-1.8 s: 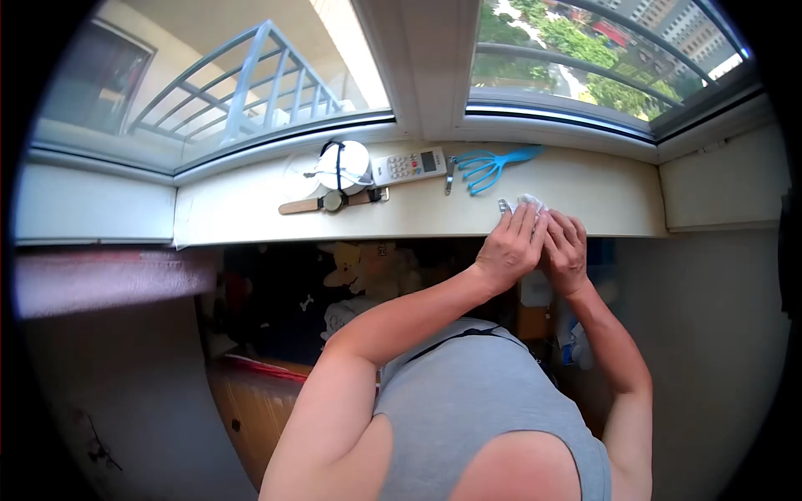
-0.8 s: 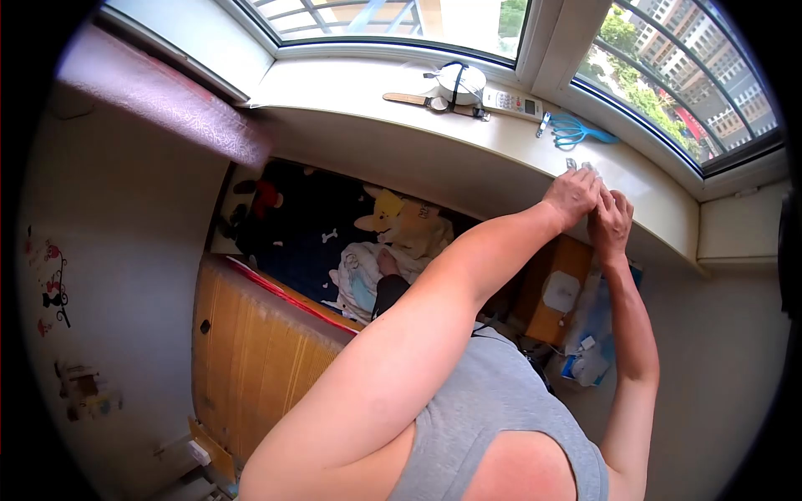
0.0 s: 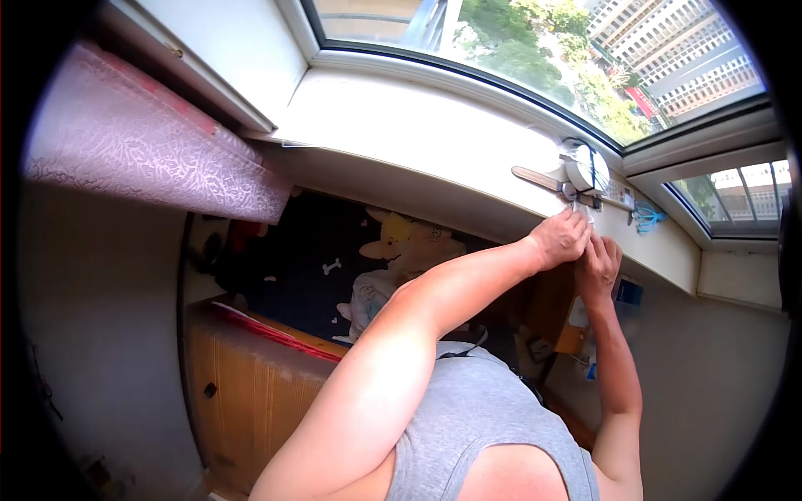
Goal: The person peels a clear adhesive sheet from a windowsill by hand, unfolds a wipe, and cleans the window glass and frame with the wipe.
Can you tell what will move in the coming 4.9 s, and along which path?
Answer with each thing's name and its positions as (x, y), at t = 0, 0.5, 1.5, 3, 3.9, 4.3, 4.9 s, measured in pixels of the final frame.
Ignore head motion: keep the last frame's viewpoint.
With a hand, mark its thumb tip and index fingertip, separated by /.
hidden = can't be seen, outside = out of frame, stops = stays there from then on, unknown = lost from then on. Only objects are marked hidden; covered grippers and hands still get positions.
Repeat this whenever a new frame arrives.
crumpled white wipe: (580, 214) (511, 180) (431, 155) (394, 144) (442, 148) (381, 106) (377, 93)
left hand: (577, 238)/(584, 222) (514, 211)/(522, 192) (437, 178)/(446, 157) (410, 165)/(410, 139) (456, 201)/(471, 139) (438, 138)/(423, 96) (420, 125)/(411, 87)
right hand: (583, 246)/(584, 232) (522, 218)/(521, 201) (455, 188)/(449, 166) (424, 178)/(408, 148) (447, 188)/(454, 145) (395, 131)/(403, 93) (368, 135)/(378, 90)

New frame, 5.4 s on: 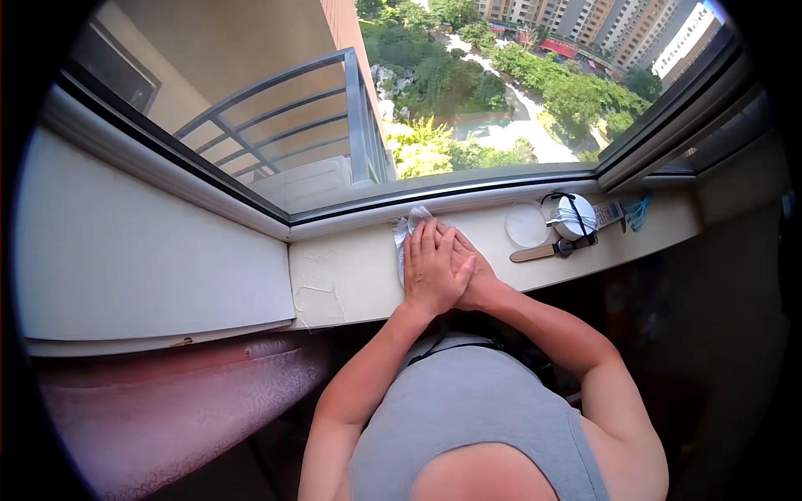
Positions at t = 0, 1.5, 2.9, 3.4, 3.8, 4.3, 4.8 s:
crumpled white wipe: (419, 238) (367, 244) (385, 243) (366, 244) (431, 232) (441, 231) (375, 243)
left hand: (469, 261)/(450, 227) (409, 260)/(388, 230) (423, 266)/(409, 235) (406, 266)/(392, 238) (466, 258)/(459, 229) (469, 262)/(465, 231) (398, 266)/(389, 235)
right hand: (426, 283)/(416, 239) (381, 283)/(364, 248) (392, 283)/(380, 247) (379, 288)/(367, 254) (436, 277)/(426, 241) (436, 274)/(432, 237) (372, 278)/(361, 245)

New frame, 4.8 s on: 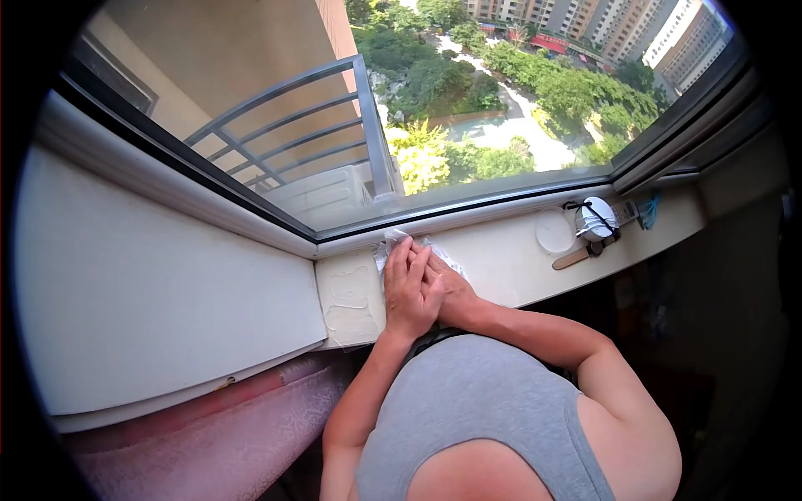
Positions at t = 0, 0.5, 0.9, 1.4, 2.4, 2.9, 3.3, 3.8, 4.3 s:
crumpled white wipe: (411, 257) (475, 250) (496, 248) (416, 254) (508, 241) (416, 261) (416, 258) (506, 247) (427, 262)
left hand: (437, 279)/(426, 248) (506, 276)/(490, 235) (523, 287)/(515, 251) (449, 276)/(426, 244) (535, 269)/(530, 243) (446, 285)/(431, 254) (438, 269)/(426, 244) (528, 273)/(523, 243) (469, 292)/(463, 259)
right hand: (409, 292)/(397, 259) (472, 286)/(464, 255) (482, 299)/(482, 255) (417, 303)/(398, 266) (497, 292)/(490, 254) (412, 311)/(395, 272) (413, 302)/(395, 266) (491, 296)/(487, 252) (431, 314)/(416, 273)

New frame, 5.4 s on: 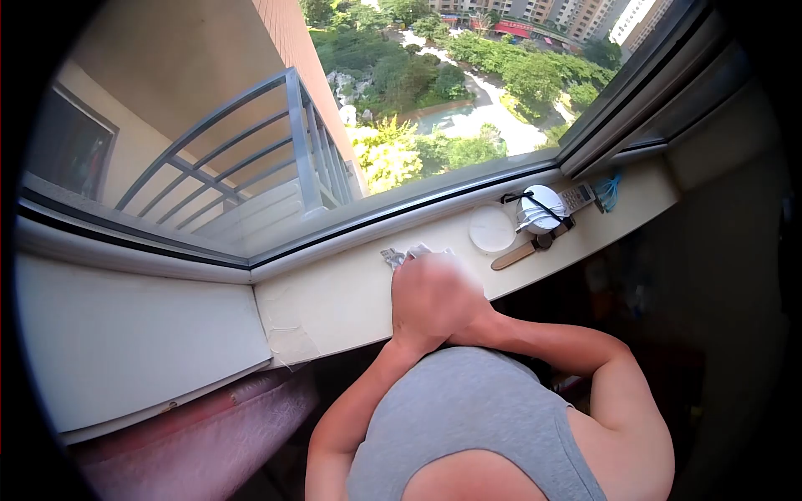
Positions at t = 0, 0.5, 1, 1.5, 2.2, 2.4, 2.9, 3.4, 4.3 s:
crumpled white wipe: (422, 266) (334, 288) (389, 257) (440, 268) (330, 279) (355, 268) (444, 264) (343, 286) (452, 269)
left hand: (461, 295)/(458, 273) (361, 303)/(344, 278) (413, 268)/(400, 244) (466, 294)/(458, 264) (365, 289)/(346, 267) (384, 275)/(370, 255) (477, 294)/(472, 262) (372, 304)/(356, 277) (471, 297)/(465, 263)
right hand: (420, 317)/(409, 285) (341, 337)/(316, 307) (391, 304)/(369, 271) (429, 314)/(418, 272) (338, 325)/(319, 300) (359, 309)/(342, 287) (436, 316)/(424, 275) (353, 333)/(330, 301) (438, 317)/(426, 279)

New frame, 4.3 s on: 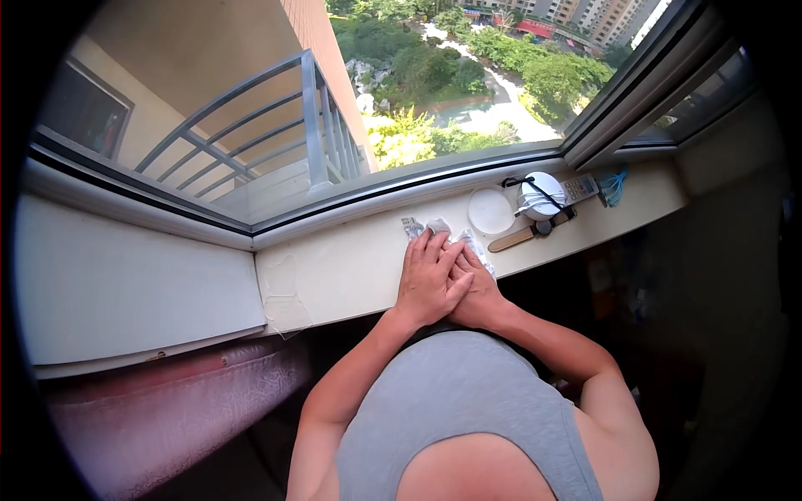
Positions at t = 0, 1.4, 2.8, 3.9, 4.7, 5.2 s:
crumpled white wipe: (449, 247) (435, 257) (376, 247) (417, 248) (382, 249) (388, 251)
left hand: (465, 276)/(461, 242) (452, 286)/(442, 251) (381, 280)/(371, 248) (416, 278)/(415, 246) (386, 277)/(378, 251) (393, 281)/(388, 255)
right hand: (432, 295)/(422, 255) (429, 300)/(411, 266) (386, 270)/(373, 245) (428, 278)/(413, 251) (393, 282)/(376, 258) (401, 279)/(382, 258)

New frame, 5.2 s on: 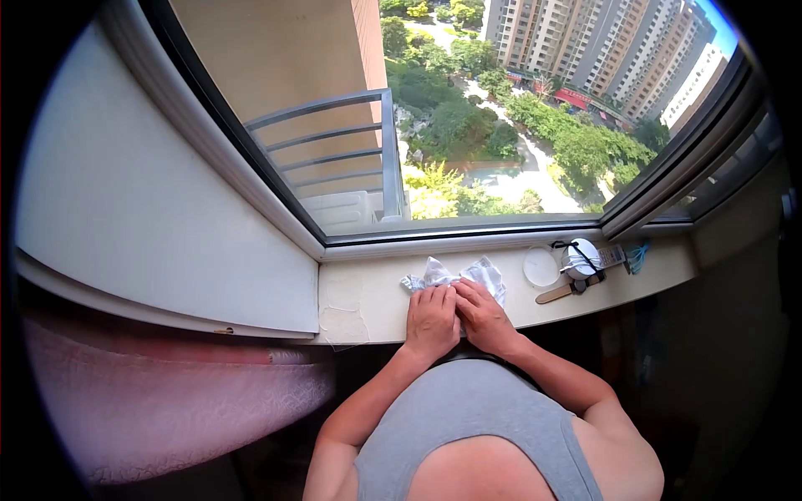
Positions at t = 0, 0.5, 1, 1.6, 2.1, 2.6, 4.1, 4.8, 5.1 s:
crumpled white wipe: (456, 286) (412, 292) (416, 290) (460, 277) (462, 277) (461, 277) (418, 292) (437, 284) (407, 287)
left hand: (455, 313)/(455, 290) (403, 303)/(393, 275) unknown
right hand: (462, 312)/(450, 290) (420, 316)/(405, 300) (427, 311)/(412, 296) (454, 296)/(457, 272) (449, 298)/(450, 273) (452, 293)/(450, 269) (412, 324)/(402, 305) (435, 308)/(422, 286) (404, 319)/(393, 294)

